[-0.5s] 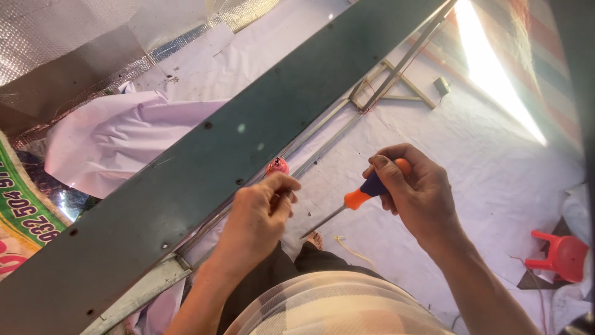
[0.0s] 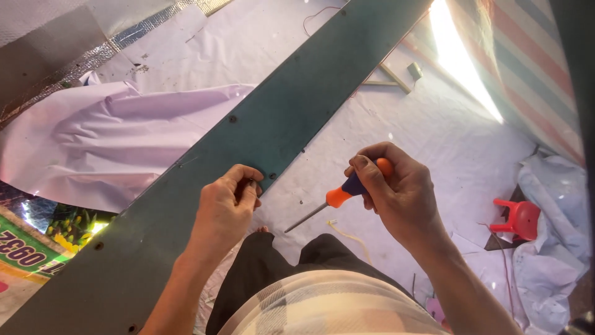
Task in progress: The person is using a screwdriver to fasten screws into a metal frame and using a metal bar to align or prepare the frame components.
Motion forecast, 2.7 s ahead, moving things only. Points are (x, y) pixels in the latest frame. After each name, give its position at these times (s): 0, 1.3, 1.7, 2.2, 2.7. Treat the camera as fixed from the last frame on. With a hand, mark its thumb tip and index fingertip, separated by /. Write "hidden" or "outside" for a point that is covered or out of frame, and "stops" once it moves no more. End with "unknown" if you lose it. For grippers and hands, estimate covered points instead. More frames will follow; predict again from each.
orange and blue screwdriver: (339, 195) (337, 180) (407, 164) (518, 108) (550, 67)
small dark screw: (251, 182) (259, 176) (341, 134) (449, 104) (445, 51)
left hand: (253, 189)/(263, 184) (260, 183)/(267, 173) (341, 144)/(347, 135) (449, 112)/(458, 105) (439, 52)/(447, 48)
right hand: (360, 165)/(354, 167) (353, 152)/(350, 154) (430, 138)/(423, 140) (568, 85)/(556, 86) outside/(594, 44)

